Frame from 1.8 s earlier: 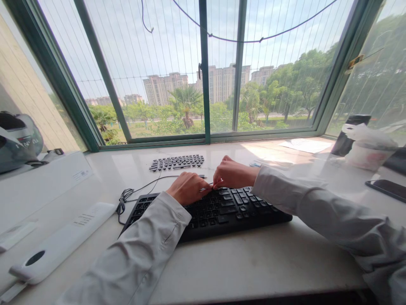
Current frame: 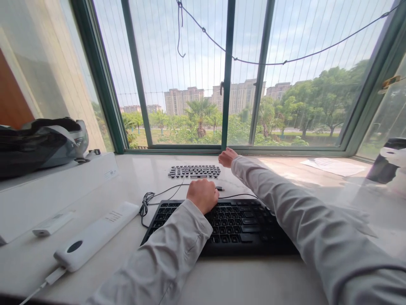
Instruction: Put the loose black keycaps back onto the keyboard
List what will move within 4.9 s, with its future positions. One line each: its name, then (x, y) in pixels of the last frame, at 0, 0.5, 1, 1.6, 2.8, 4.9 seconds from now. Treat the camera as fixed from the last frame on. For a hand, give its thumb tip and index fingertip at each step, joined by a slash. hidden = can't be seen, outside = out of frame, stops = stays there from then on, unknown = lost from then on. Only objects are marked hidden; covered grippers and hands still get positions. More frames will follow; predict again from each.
thin metal prying tool: hidden hidden hidden (223, 186) (220, 198) hidden
black keycap: (224, 168) (214, 165) (214, 167) hidden hidden hidden
left hand: (217, 189)/(210, 192) (218, 188)/(212, 193) (218, 188)/(212, 193) (227, 190)/(226, 181) (226, 201)/(227, 200) (212, 187)/(206, 190)
right hand: (220, 162)/(223, 164) (213, 164)/(214, 161) (213, 162)/(215, 160) (229, 186)/(231, 188) (230, 201)/(229, 201) (232, 175)/(236, 182)

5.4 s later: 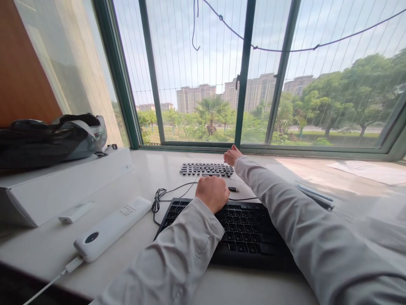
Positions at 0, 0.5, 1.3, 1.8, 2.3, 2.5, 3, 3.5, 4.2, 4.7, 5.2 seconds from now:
left hand: (227, 187)/(220, 190) (228, 187)/(221, 191) (226, 184)/(219, 187) (224, 184)/(216, 187) (225, 186)/(216, 188) (226, 186)/(216, 188) (226, 186)/(216, 188) (226, 186)/(217, 189) (227, 186)/(217, 190) (233, 197)/(227, 198) (239, 208)/(235, 202)

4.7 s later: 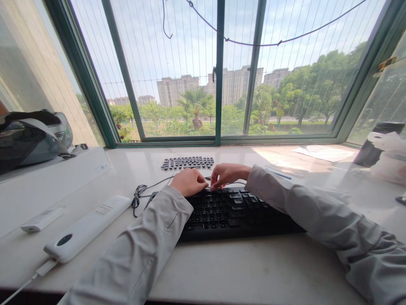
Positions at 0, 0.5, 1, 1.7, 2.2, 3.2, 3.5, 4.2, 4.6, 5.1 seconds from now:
black keycap: hidden hidden hidden hidden hidden (214, 184) (215, 190) hidden hidden (200, 157)
left hand: (209, 184)/(205, 187) (214, 193)/(212, 189) (214, 193)/(213, 189) (213, 192)/(212, 189) (213, 193)/(213, 189) (208, 185)/(207, 185) (203, 180)/(201, 181) (196, 177)/(193, 178) stops
right hand: (211, 193)/(213, 190) (212, 192)/(214, 191) (217, 193)/(214, 191) (215, 189)/(213, 191) (216, 190)/(216, 193) (219, 187)/(220, 193) (217, 191)/(217, 196) (218, 155)/(218, 158) (201, 155)/(204, 154) (199, 156)/(201, 154)

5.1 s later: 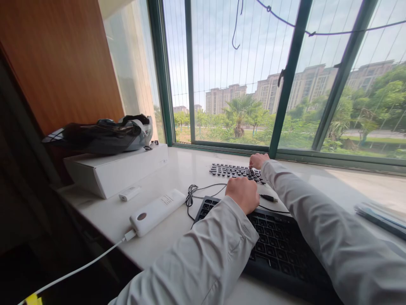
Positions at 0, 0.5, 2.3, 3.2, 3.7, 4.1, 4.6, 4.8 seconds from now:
thin metal prying tool: hidden hidden hidden (210, 166) (260, 193) (224, 169) hidden hidden
right hand: (249, 167)/(251, 165) (251, 164)/(252, 163) (312, 214)/(312, 207) (330, 212)/(329, 207) (276, 219)/(276, 215) (275, 221)/(275, 218) (284, 220)/(274, 222) (281, 219)/(277, 221)

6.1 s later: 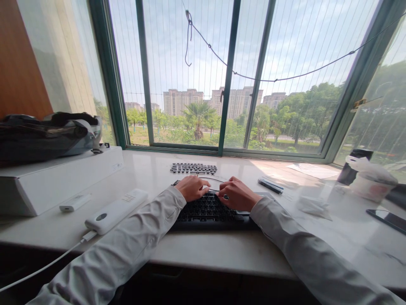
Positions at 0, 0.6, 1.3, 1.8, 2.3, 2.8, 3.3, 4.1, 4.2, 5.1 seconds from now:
black keyboard: (211, 211) (211, 211) (211, 211) (211, 211) (211, 211) (211, 211) (212, 216) (223, 215) (223, 215) (219, 217)
thin metal prying tool: (211, 190) (216, 192) (214, 190) (195, 168) (193, 176) (177, 181) (184, 191) (182, 188) (184, 190) (164, 196)
left hand: (209, 188)/(209, 187) (215, 196)/(213, 197) (211, 191)/(213, 186) (198, 173)/(200, 168) (192, 184)/(189, 189) (179, 190)/(169, 192) (175, 197)/(174, 198) (171, 198)/(168, 201) (173, 198)/(167, 202) (163, 199)/(164, 199)
right hand: (220, 198)/(221, 202) (222, 198)/(225, 202) (226, 187)/(225, 190) (220, 194)/(218, 196) (225, 189)/(223, 192) (225, 190)/(226, 195) (222, 196)/(218, 192) (224, 244)/(205, 192) (224, 244)/(205, 192) unknown

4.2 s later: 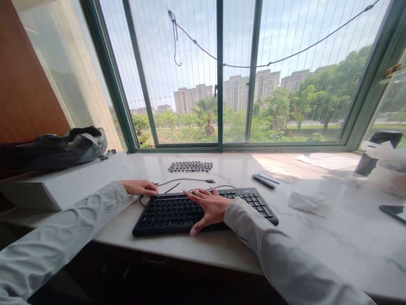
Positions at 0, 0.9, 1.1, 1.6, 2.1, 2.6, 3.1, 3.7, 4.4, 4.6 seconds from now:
thin metal prying tool: (171, 188) (154, 194) hidden hidden hidden hidden (156, 188) hidden hidden hidden
left hand: (158, 196)/(156, 199) (152, 196)/(155, 196) (149, 198)/(155, 200) (151, 200)/(155, 197) (159, 193)/(163, 192) (164, 188)/(165, 188) (158, 184)/(157, 189) (163, 194)/(165, 195) (180, 167)/(183, 169) (192, 163)/(194, 164)

